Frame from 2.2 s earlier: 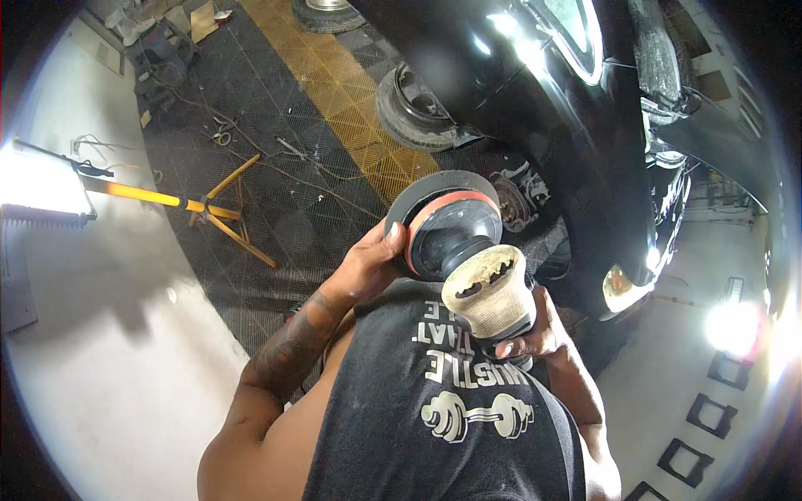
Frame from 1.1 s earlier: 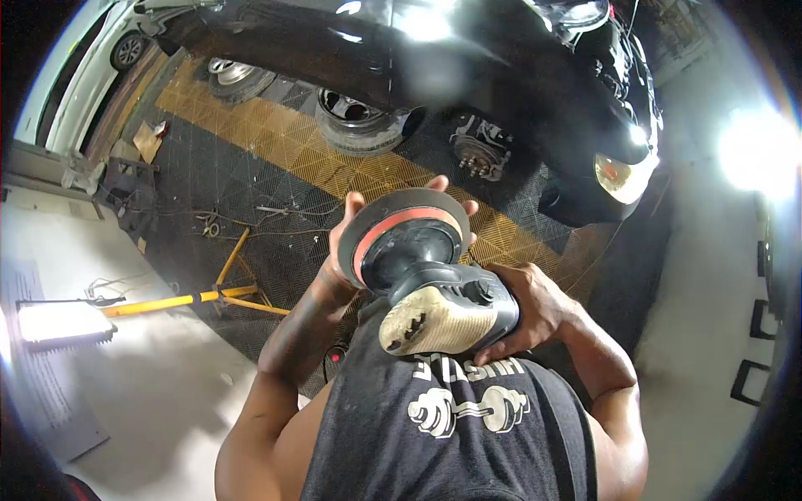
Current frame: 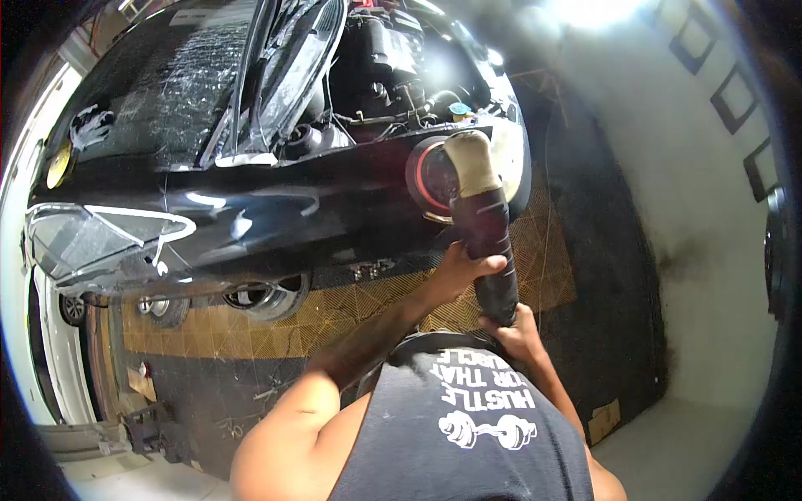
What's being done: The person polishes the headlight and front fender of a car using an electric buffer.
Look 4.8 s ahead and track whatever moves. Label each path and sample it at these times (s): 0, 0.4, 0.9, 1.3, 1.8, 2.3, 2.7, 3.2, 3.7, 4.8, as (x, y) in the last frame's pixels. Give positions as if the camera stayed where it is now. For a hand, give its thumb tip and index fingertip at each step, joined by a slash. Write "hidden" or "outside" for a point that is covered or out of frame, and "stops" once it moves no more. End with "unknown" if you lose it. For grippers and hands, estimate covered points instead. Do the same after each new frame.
black electric buffer with beige head: (476, 207) (471, 185) (474, 181) (507, 170) (459, 175) (511, 169) (501, 170) (502, 168) (527, 160) (529, 161)
left hand: (504, 261)/(502, 250) (417, 142)/(420, 147) (464, 117)/(462, 115) (498, 113)/(495, 110) (429, 113)/(429, 112) (498, 111)/(496, 108) (481, 112)/(482, 109) (479, 108)/(479, 107) (517, 106)/(516, 107) (521, 114)/(520, 118)
right hand: (481, 323)/(488, 314) (470, 280)/(476, 279) (499, 269)/(503, 265) (530, 250)/(530, 247) (521, 251)/(509, 240) (541, 251)/(536, 245) (533, 243)/(527, 240) (536, 241)/(536, 239) (547, 230)/(546, 228) (547, 238)/(547, 236)

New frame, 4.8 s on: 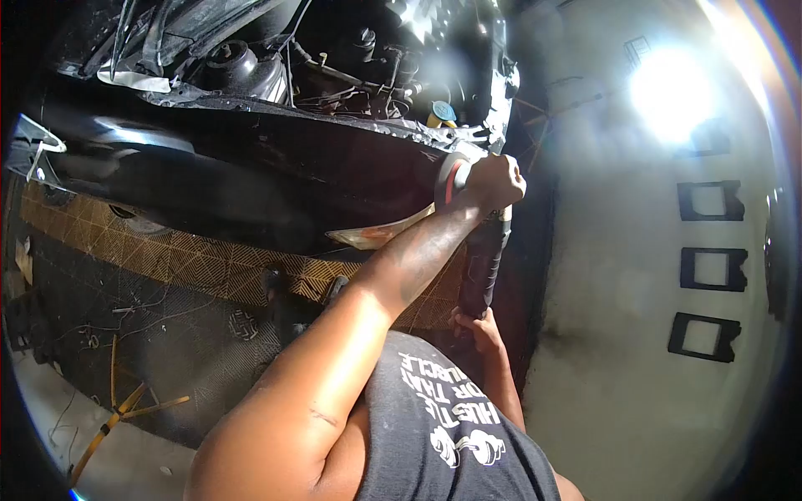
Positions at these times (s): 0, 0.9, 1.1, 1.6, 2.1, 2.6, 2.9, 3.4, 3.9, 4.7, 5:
black electric buffer with beige head: (489, 232) (444, 237) (454, 234) (476, 233) (443, 236) (489, 233) (473, 241) (401, 237) (444, 231) (441, 229) (406, 235)
left hand: (517, 179)/(512, 179) (473, 149)/(473, 144) (483, 153)/(482, 149) (508, 163)/(507, 156) (465, 143)/(465, 139) (524, 175)/(520, 175) (521, 179)/(519, 173) (446, 130)/(454, 135) (482, 138)/(484, 142) (478, 142)/(481, 141) (442, 129)/(450, 132)
right hand: (457, 318)/(457, 314) (435, 330)/(437, 321) (440, 330)/(444, 323) (449, 323)/(451, 317) (440, 335)/(439, 325) (455, 316)/(457, 313) (429, 331)/(434, 323) (366, 356)/(372, 346) (413, 337)/(428, 312) (408, 337)/(424, 312) (379, 352)/(391, 329)

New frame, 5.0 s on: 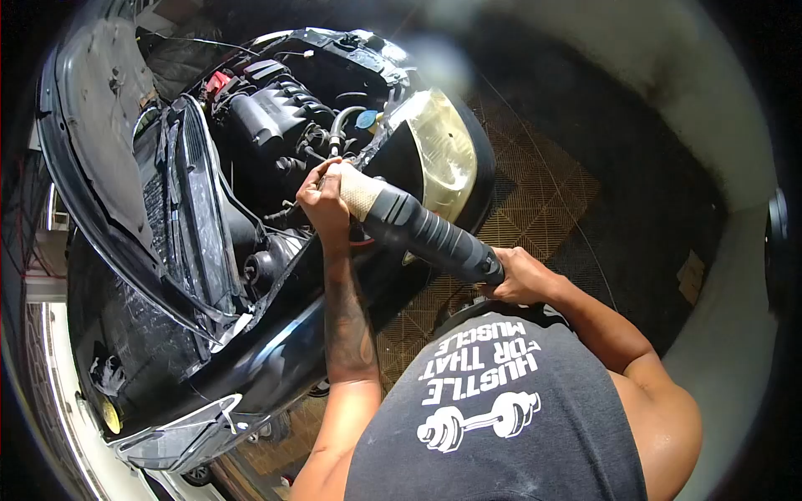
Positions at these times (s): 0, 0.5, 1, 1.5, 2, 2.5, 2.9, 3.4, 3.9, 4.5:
black electric buffer with beige head: (401, 223) (445, 144) (428, 197) (376, 277) (413, 210) (446, 160) (405, 227) (358, 294) (408, 201) (393, 256)
left hand: (334, 170)/(341, 161) (402, 93)/(402, 90) (390, 132)/(396, 123) (317, 207)/(328, 194) (363, 145)/(370, 137) (409, 99)/(412, 95) (357, 152)/(368, 146) (291, 234)/(302, 217) (359, 142)/(369, 136) (350, 176)/(363, 169)
right hand: (488, 290)/(483, 267) (518, 221)/(522, 215) (493, 288)/(500, 281) (453, 359)/(460, 343) (489, 298)/(494, 288) (508, 248)/(509, 243) (472, 324)/(478, 311) (442, 364)/(447, 349) (488, 293)/(489, 279) (449, 353)/(457, 340)

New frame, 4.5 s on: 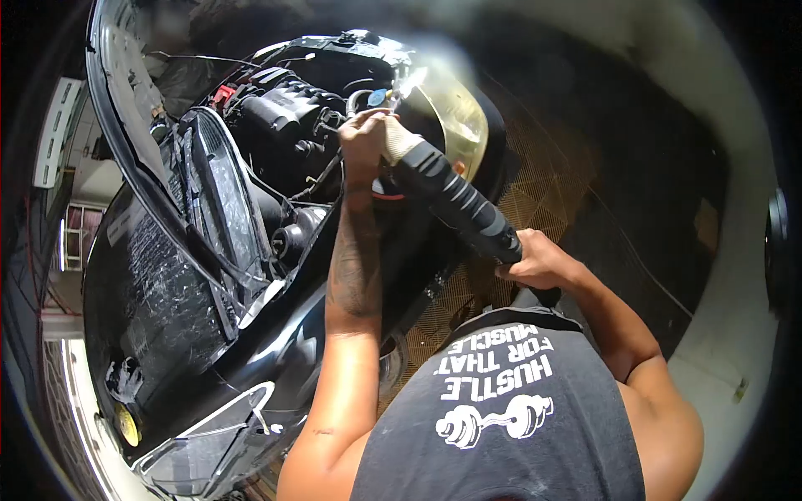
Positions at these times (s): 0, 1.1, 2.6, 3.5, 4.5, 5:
black electric buffer with beige head: (430, 179) (415, 166) (427, 150) (376, 263) (385, 249) (371, 260)
left hand: (377, 115)/(388, 111) (359, 116)/(366, 108) (371, 101)/(377, 97) (300, 219)/(306, 208) (309, 211)/(311, 197) (293, 228)/(299, 215)
right hand: (503, 273)/(508, 259) (509, 245)/(513, 237) (517, 230)/(522, 221) (478, 319)/(475, 303) (494, 300)/(480, 284) (486, 305)/(474, 288)

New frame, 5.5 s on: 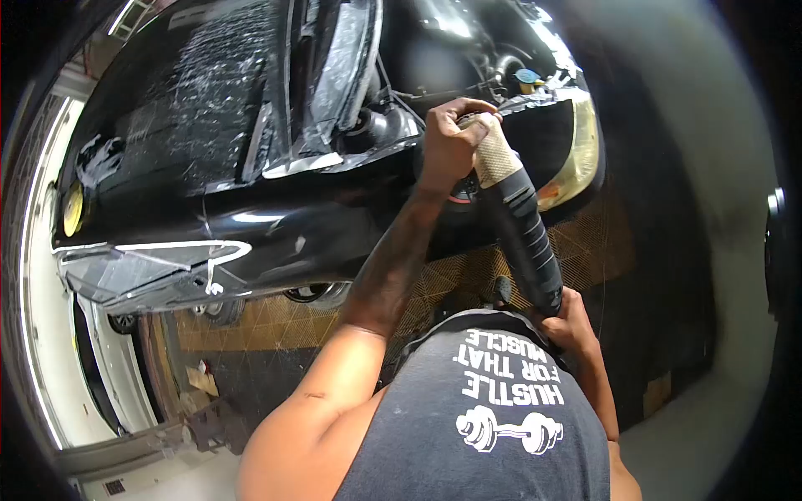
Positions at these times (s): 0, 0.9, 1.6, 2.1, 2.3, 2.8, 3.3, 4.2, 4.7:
black electric buffer with beige head: (510, 205) (498, 206) (441, 219) (566, 191) (579, 189) (455, 218) (558, 169) (542, 165) (602, 169)
left hand: (485, 118)/(494, 114) (468, 123)/(479, 113) (377, 141)/(392, 127) (558, 111)/(562, 111) (580, 116)/(581, 117) (401, 129)/(414, 122) (529, 92)/(532, 87) (478, 110)/(471, 100) (589, 106)/(589, 102)
right hand: (536, 316)/(535, 299) (533, 316)/(531, 296) (504, 313)/(504, 293) (569, 293)/(572, 282) (581, 294)/(586, 286) (516, 320)/(510, 293) (594, 271)/(587, 254) (606, 232)/(593, 213) (630, 247)/(624, 238)

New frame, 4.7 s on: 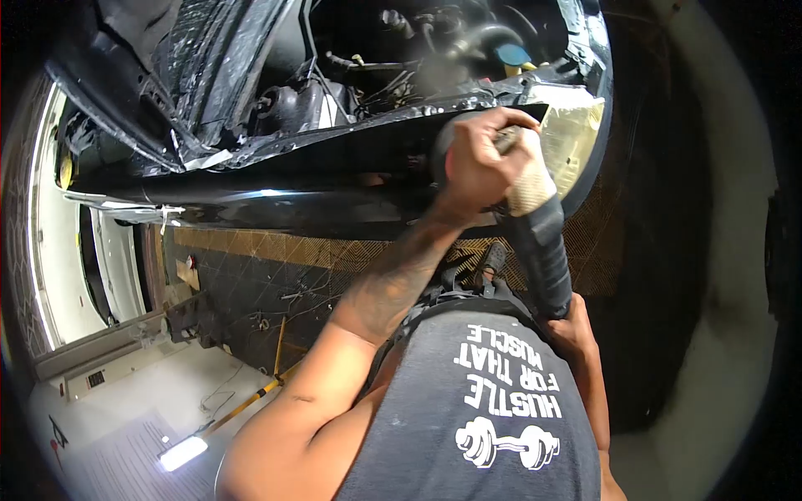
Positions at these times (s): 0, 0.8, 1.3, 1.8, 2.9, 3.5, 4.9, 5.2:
black electric buffer with beige head: (531, 223) (447, 229) (563, 205) (438, 232) (507, 228) (294, 244) (167, 239) (167, 241)
left hand: (525, 138)/(533, 131) (370, 160)/(384, 132) (572, 119)/(576, 114) (389, 143)/(404, 128) (492, 137)/(501, 129) (212, 214)/(215, 196) (117, 236)/(118, 220) (118, 233)/(119, 215)
right hand: (542, 319)/(544, 303) (512, 311)/(508, 285) (555, 304)/(561, 298) (483, 329)/(490, 309) (524, 329)/(522, 313) (381, 308)/(395, 286) (245, 273)/(247, 252) (240, 280)/(244, 257)

